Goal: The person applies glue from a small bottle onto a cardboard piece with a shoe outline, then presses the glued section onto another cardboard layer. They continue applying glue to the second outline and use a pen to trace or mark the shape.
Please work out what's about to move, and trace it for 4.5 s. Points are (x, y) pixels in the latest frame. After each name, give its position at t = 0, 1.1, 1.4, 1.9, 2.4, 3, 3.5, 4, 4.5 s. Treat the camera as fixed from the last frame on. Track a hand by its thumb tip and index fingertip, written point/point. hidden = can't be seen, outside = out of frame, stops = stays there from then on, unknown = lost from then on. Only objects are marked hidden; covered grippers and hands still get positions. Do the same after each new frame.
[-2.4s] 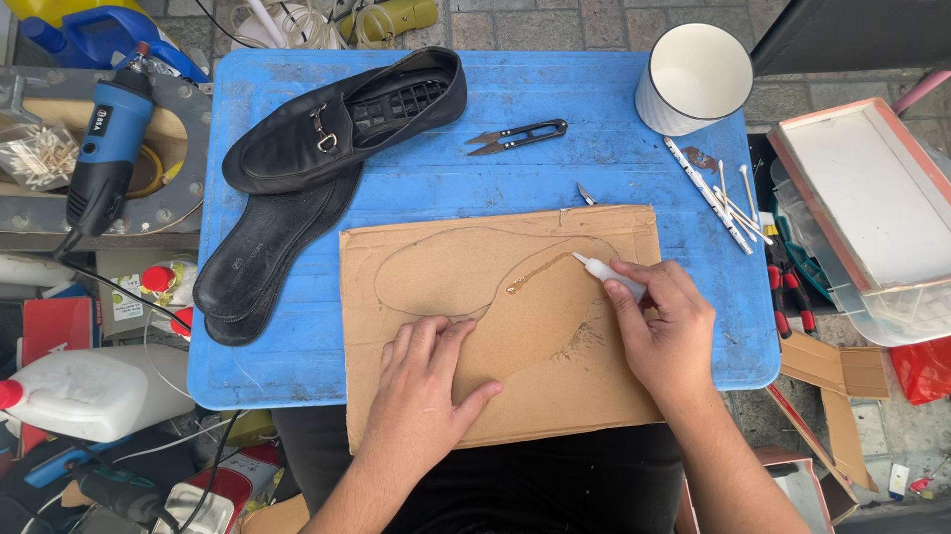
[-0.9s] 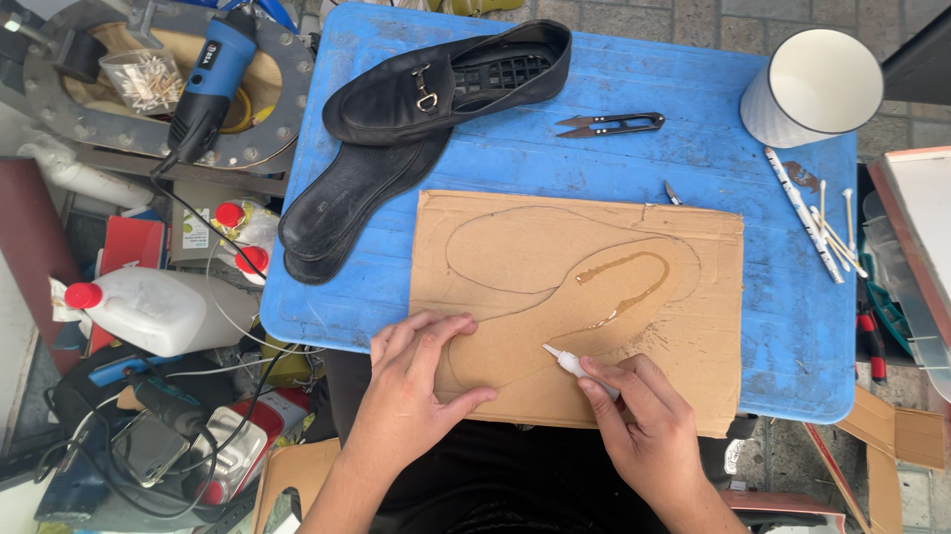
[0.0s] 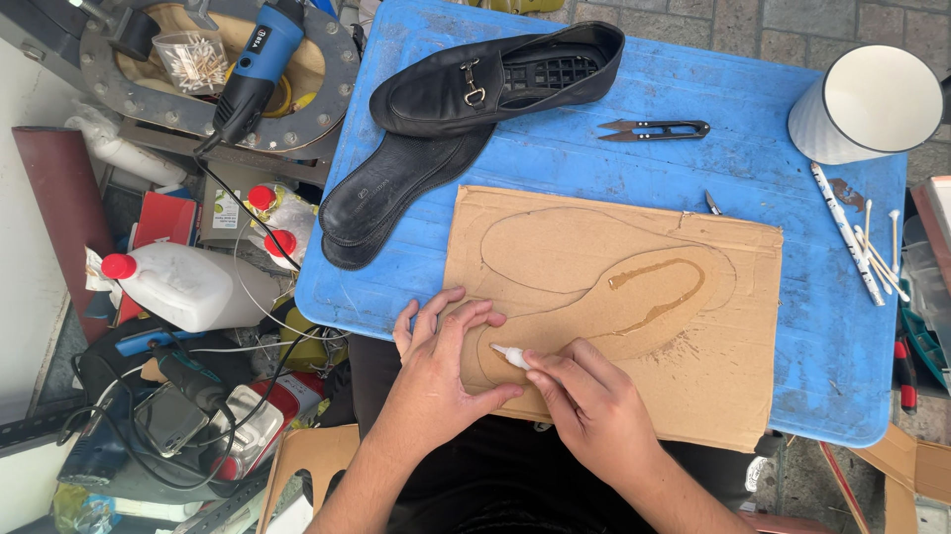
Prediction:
small white glue bottle: (520, 359) (619, 337) (550, 363) (530, 385) (600, 379) (579, 387) (683, 366) (733, 344) (756, 306)
left hand: (524, 395)/(491, 306) (521, 394)/(496, 320) (520, 396)/(497, 323) (478, 397)/(493, 322) (505, 405)/(498, 321) (513, 402)/(500, 322) stops
right hand: (532, 378)/(526, 355) (630, 351)/(630, 338) (560, 380)/(556, 358) (547, 403)/(539, 381) (617, 398)/(611, 374) (595, 405)/(592, 383) (698, 383)/(701, 364) (744, 359)/(750, 343) (765, 316)/(771, 305)

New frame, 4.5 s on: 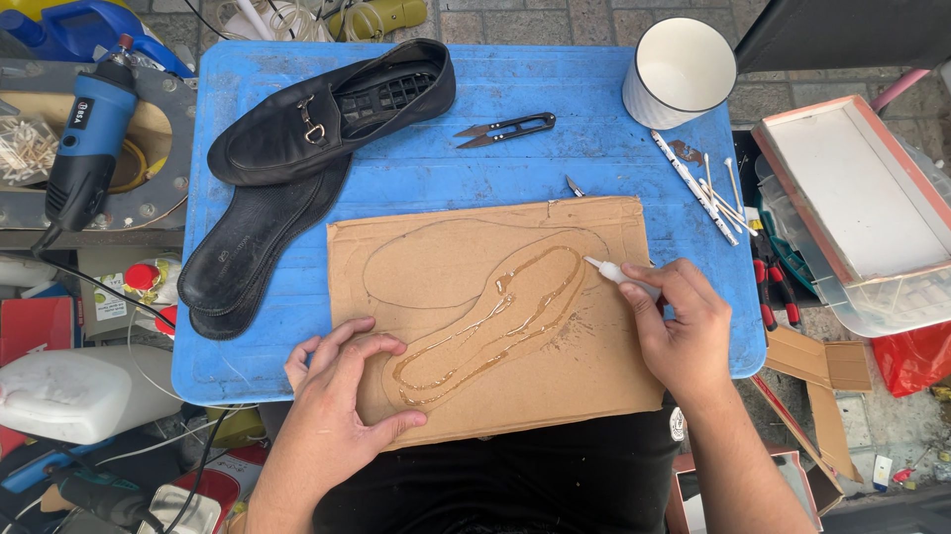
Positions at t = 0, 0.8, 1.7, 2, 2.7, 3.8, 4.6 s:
small white glue bottle: (617, 274) (548, 269) (467, 334) (443, 352) (551, 309) (483, 352) (639, 210)
cardboard insole cutout: (495, 320) (481, 320) (474, 322) (476, 321) (475, 323) (479, 323) (486, 319)
right hand: (625, 282)/(628, 271) (555, 276)/(554, 265) (482, 349)/(473, 330) (459, 367)/(451, 349) (564, 320)/(564, 303) (501, 366)/(495, 349) (649, 218)/(659, 207)

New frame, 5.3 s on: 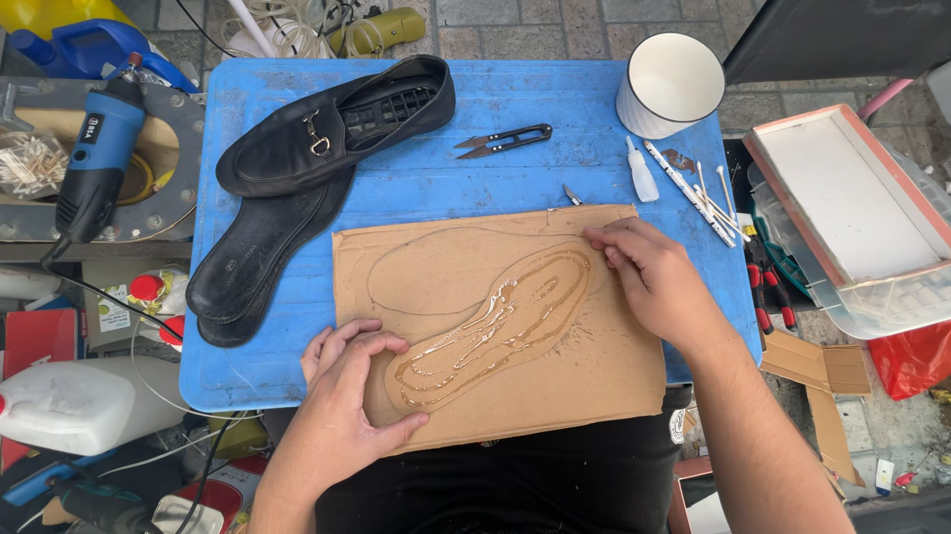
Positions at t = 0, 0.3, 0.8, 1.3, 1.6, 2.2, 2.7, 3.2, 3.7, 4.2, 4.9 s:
cardboard insole cutout: (493, 326) (492, 323) (506, 332) (509, 330) (508, 329) (513, 330) (527, 360) (515, 358) (510, 361) (508, 356) (503, 354)
left hand: (423, 423)/(398, 347) (421, 413)/(399, 340) (418, 411)/(403, 342) (416, 396)/(381, 341) (370, 347)/(360, 312) (376, 342)/(352, 316) (379, 383)/(341, 382) (394, 394)/(367, 401) (386, 402)/(370, 401) (466, 398)/(461, 364) (537, 434)/(508, 355)
right hand: (609, 249)/(589, 232) (608, 259)/(586, 242) (621, 273)/(613, 263) (630, 283)/(619, 271) (630, 284)/(620, 270) (648, 293)/(639, 278) (672, 359)/(666, 355) (657, 380)/(640, 368) (649, 396)/(629, 370) (574, 393)/(578, 362) (541, 397)/(516, 337)

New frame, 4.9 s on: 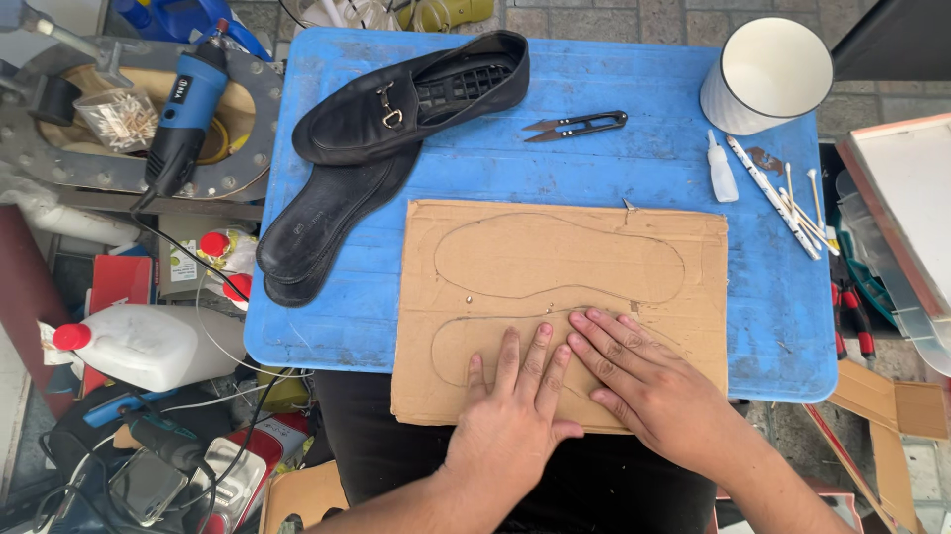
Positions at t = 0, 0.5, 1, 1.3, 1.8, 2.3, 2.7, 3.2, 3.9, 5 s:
small white glue bottle: (721, 171) (721, 171) (721, 171) (721, 171) (721, 171) (721, 171) (721, 171) (721, 171) (721, 171) (753, 199)
cardboard insole cutout: (556, 347) (553, 348) (555, 350) (553, 351) (544, 344) (551, 349) (550, 351) (536, 340) (583, 293) (598, 273)
cardboard sheet with shoe outline: (562, 316) (562, 316) (562, 316) (562, 316) (562, 316) (560, 310) (558, 309) (521, 311) (545, 286) (556, 269)
left hand: (582, 432)/(560, 348) (608, 459)/(555, 345) (596, 458)/(554, 346) (586, 440)/(500, 330) (536, 418)/(455, 340) (432, 333)/(394, 294) (439, 334)/(391, 293) (403, 352)/(364, 318) (481, 416)/(453, 397) (510, 400)/(514, 399)
right hand: (592, 395)/(573, 331) (587, 390)/(572, 326) (589, 393)/(572, 330) (589, 393)/(572, 332) (591, 395)/(574, 331) (588, 396)/(574, 338) (585, 390)/(571, 336) (645, 356)/(654, 314) (701, 222)/(724, 191) (738, 215)/(766, 189)

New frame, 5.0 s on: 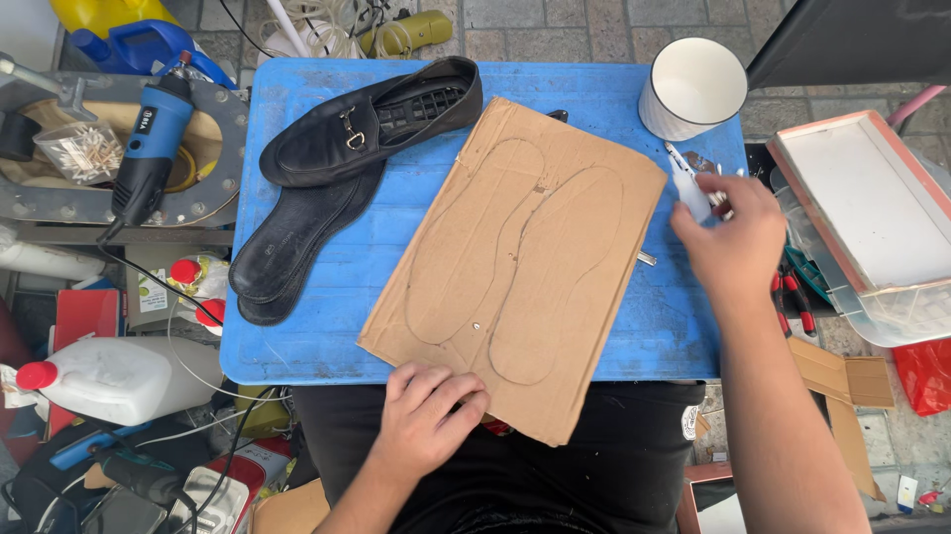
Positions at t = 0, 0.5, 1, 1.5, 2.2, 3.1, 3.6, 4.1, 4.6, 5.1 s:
small white glue bottle: (691, 194) (618, 380) (583, 398) (574, 396) (702, 353) (780, 308) (784, 258) (725, 225) (782, 281) (730, 332)
cardboard insole cutout: (556, 271) (560, 275) (561, 269) (562, 268) (598, 281) (627, 263) (605, 244) (553, 260) (539, 257) (533, 254)
cardboard sheet with shoe outline: (514, 270) (515, 275) (519, 266) (521, 264) (566, 291) (594, 283) (575, 279) (520, 298) stops
left hand: (478, 399)/(480, 396) (489, 409)/(480, 373) (511, 392)/(478, 354) (510, 389)/(470, 335) outside/(615, 431) (590, 143)/(583, 132) (553, 139)/(538, 122) (490, 223)/(445, 179) (655, 353)/(686, 279) (637, 349)/(666, 301)
right hand: (680, 210)/(702, 185) (615, 399)/(623, 363) (586, 409)/(586, 376) (583, 405)/(584, 375) (702, 368)/(706, 343) (779, 320)/(778, 301) (781, 264)/(776, 255) (714, 234)/(718, 221) (779, 296)/(771, 280) (724, 350)/(730, 330)

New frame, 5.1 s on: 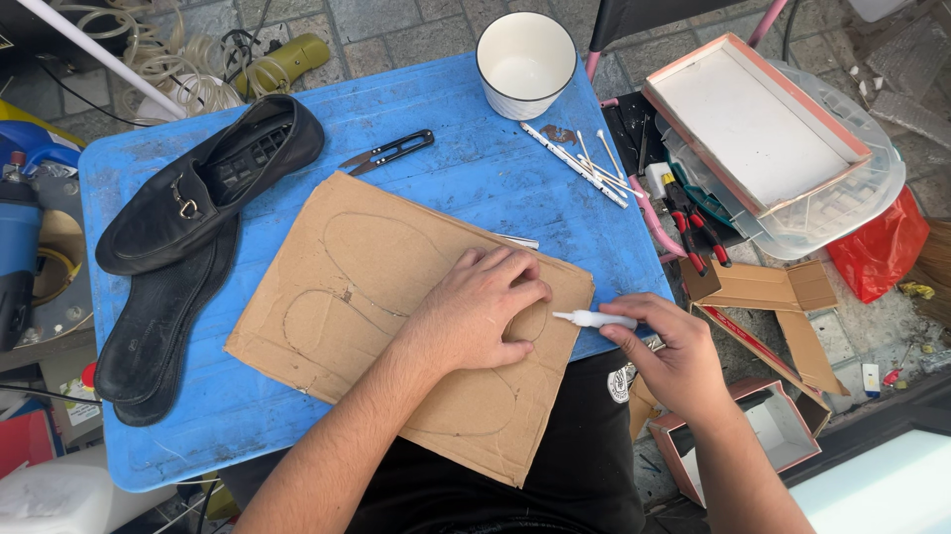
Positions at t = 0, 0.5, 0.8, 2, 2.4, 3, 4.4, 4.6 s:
small white glue bottle: (596, 319) (585, 325) (579, 322) (565, 319) (576, 316) (609, 292) (579, 274) (576, 275)
left hand: (526, 353)/(542, 299) (522, 351)/(539, 300) (519, 347)/(535, 300) (519, 346)/(538, 300) (521, 345)/(540, 293) (521, 326)/(525, 322) (510, 337)/(518, 333) (506, 338)/(513, 332)
right hand: (607, 333)/(608, 312) (593, 339)/(591, 317) (586, 332)/(586, 312) (580, 330)/(578, 315) (590, 329)/(591, 310) (608, 307)/(619, 291) (571, 294)/(578, 266) (570, 295)/(577, 267)

